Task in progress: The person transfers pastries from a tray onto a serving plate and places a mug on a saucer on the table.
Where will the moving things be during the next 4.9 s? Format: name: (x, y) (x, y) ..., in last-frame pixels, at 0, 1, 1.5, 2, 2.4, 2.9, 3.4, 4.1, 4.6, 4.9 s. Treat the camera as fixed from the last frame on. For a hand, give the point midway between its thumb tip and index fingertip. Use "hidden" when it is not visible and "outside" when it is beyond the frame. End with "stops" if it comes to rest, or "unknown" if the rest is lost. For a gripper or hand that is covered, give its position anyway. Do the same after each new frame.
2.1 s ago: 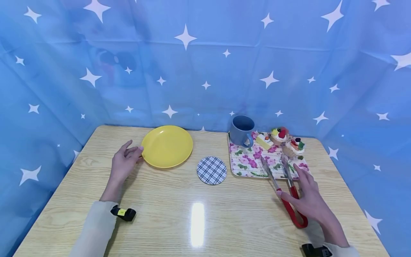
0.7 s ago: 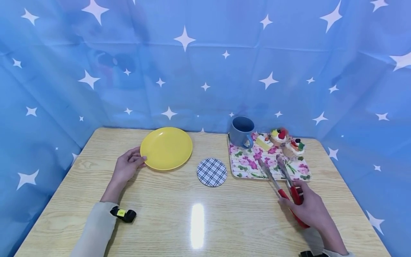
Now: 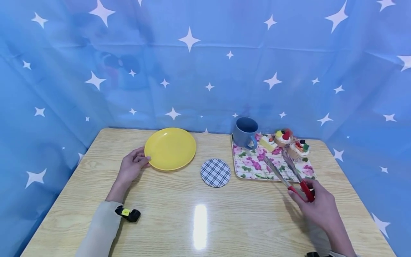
metal tongs with red handles: (296, 184) (311, 172) (315, 169) (317, 167) (317, 166) (317, 166) (317, 168) stops
right hand: (301, 187) (317, 175) (320, 170) (323, 168) (323, 167) (323, 166) (324, 169) (321, 172) stops

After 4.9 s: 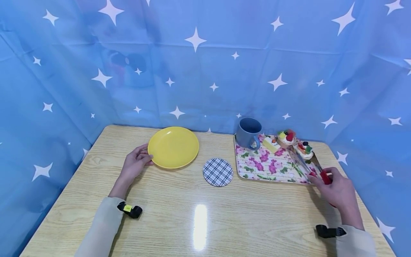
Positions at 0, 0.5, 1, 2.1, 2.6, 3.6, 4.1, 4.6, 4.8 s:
metal tongs with red handles: (317, 172) (320, 172) (322, 169) (312, 165) (306, 164) (296, 165) (288, 166) (276, 166) (272, 164)
cream fruit tart with green leaf and dark berry: (304, 151) (307, 149) (309, 144) (296, 139) (289, 138) (277, 138) (269, 139) (255, 141) (251, 141)
right hand: (323, 174) (327, 174) (328, 171) (318, 166) (311, 166) (301, 166) (293, 167) (281, 168) (276, 166)

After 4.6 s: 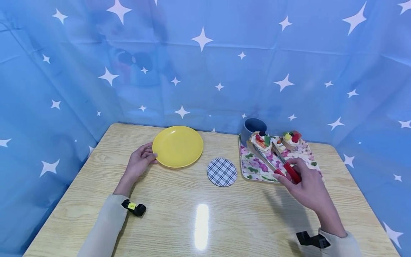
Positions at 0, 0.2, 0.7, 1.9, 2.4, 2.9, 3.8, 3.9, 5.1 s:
metal tongs with red handles: (281, 168) (277, 165) (268, 164) (248, 158) (239, 156) (229, 153) (215, 152) (213, 151) (202, 146)
cream fruit tart with green leaf and dark berry: (261, 142) (256, 141) (248, 141) (227, 138) (217, 136) (207, 134) (195, 135) (194, 135) (184, 132)
right hand: (286, 169) (281, 168) (272, 166) (252, 160) (242, 158) (232, 156) (218, 153) (217, 153) (206, 148)

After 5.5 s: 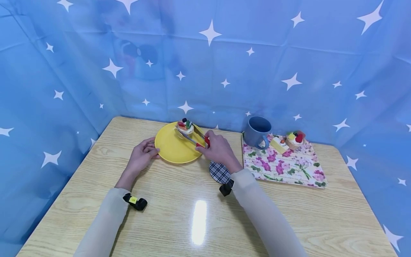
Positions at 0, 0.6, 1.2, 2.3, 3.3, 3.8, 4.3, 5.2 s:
metal tongs with red handles: (202, 142) (200, 140) (199, 141) (205, 146) (211, 152) (217, 153) (223, 154) (236, 151)
right hand: (205, 144) (203, 143) (202, 143) (207, 148) (214, 153) (220, 154) (226, 155) (240, 152)

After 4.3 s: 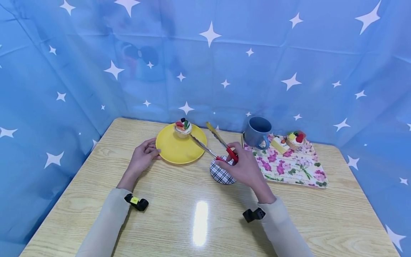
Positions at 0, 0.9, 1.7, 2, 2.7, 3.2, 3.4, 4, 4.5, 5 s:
metal tongs with red handles: (223, 153) (236, 150) (255, 146) (261, 144) (275, 142) (285, 142) (288, 143) (300, 147) (304, 151) (306, 157)
right hand: (226, 155) (241, 152) (259, 146) (265, 144) (280, 143) (291, 143) (294, 144) (305, 147) (309, 152) (311, 158)

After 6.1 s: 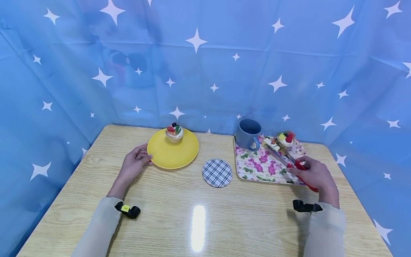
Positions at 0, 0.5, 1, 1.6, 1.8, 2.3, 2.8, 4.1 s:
metal tongs with red handles: (293, 163) (293, 163) (294, 161) (295, 160) (296, 159) (299, 155) (299, 152) (283, 148)
yellow cake slice: (271, 144) (271, 144) (271, 142) (270, 141) (271, 140) (273, 134) (272, 129) (254, 124)
right hand: (297, 166) (296, 165) (297, 163) (298, 161) (300, 160) (302, 156) (302, 154) (286, 150)

